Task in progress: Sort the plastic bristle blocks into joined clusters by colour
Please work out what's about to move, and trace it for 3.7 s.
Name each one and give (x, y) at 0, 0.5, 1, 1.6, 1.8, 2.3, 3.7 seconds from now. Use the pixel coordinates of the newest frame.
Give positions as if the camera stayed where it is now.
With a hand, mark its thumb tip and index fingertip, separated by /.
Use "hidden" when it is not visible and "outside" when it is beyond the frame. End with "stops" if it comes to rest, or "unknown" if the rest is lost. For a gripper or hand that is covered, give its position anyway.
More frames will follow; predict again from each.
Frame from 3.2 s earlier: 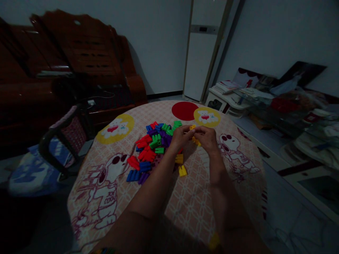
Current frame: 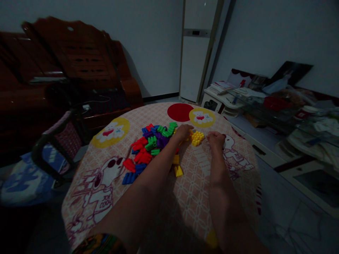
yellow bristle block: hidden (189, 127) (195, 129) (205, 139) (211, 139) (204, 141) (203, 141)
left hand: (187, 133)/(193, 131) (187, 129)/(186, 128) (195, 130)/(191, 130) (201, 136)/(202, 139) (183, 128)/(185, 128) (169, 124)/(170, 124) (164, 133)/(167, 129)

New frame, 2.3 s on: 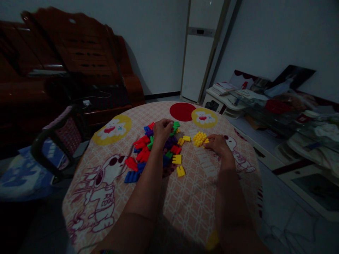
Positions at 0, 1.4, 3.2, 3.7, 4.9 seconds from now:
yellow bristle block: (186, 138) (186, 138) (186, 138) hidden (189, 131)
left hand: (172, 124)/(174, 124) (167, 133)/(170, 128) (208, 146)/(208, 145) (198, 140)/(201, 134) (188, 133)/(190, 129)
right hand: (203, 145)/(205, 140) (210, 140)/(209, 138) stops

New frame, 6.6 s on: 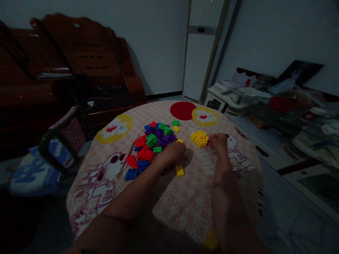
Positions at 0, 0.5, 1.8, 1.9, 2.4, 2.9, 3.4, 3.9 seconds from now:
yellow bristle block: (180, 141) (180, 141) (180, 141) (181, 140) (182, 138) (190, 129) (193, 131) (195, 133)
left hand: (186, 157)/(181, 155) (186, 177)/(179, 169) (181, 138)/(179, 135) (180, 141)/(177, 140) (180, 140)/(181, 138) (188, 127)/(190, 124) (196, 128)/(195, 128) (174, 123)/(176, 121)

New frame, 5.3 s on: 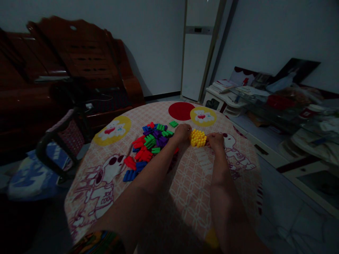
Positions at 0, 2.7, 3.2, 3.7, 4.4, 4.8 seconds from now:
blue bristle block: hidden (163, 160) (162, 156) (230, 135) (222, 138) (223, 136)
right hand: (208, 137)/(205, 137) (169, 151)/(170, 147) (165, 154)/(160, 151) (230, 136)/(232, 135) (223, 137)/(227, 136) (233, 136)/(231, 134)

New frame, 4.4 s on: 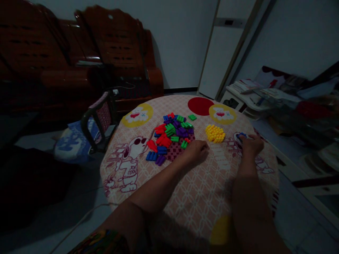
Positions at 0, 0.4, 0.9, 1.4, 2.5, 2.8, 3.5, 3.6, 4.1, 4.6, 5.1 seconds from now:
blue bristle block: (162, 150) (162, 150) (162, 149) (229, 144) (242, 142) (238, 136) stops
left hand: (204, 150)/(207, 149) (164, 145)/(162, 143) (160, 152)/(162, 144) (231, 148)/(226, 148) (237, 142)/(238, 142) (234, 136)/(237, 135) (240, 140)/(243, 127) (233, 133)/(237, 122) (188, 127)/(186, 122) (193, 135)/(190, 131) (169, 122)/(168, 123)
right hand: (241, 136)/(246, 136) (253, 137)/(250, 135) (250, 140)/(248, 137) (250, 140)/(247, 138) (253, 140)/(252, 138) (253, 139)/(250, 138) (250, 139)/(248, 137) stops

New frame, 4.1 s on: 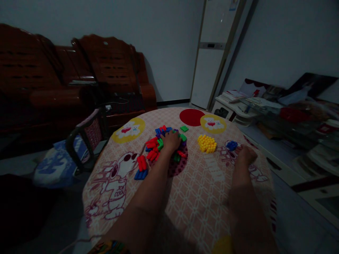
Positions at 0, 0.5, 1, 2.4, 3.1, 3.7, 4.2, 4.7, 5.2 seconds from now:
blue bristle block: (158, 132) (158, 132) (159, 132) (197, 143) (230, 144) (231, 145) (228, 145) stops
blue bristle block: hidden hidden hidden (158, 132) (158, 132) (158, 132) (163, 126) (168, 119) (197, 130)
left hand: (181, 139)/(178, 133) (185, 147)/(183, 143) (161, 135)/(161, 136) (198, 143)/(200, 139) (230, 141)/(227, 140) (228, 143)/(229, 139) (168, 128)/(167, 126) (171, 122)/(171, 121) (219, 138)/(225, 136)

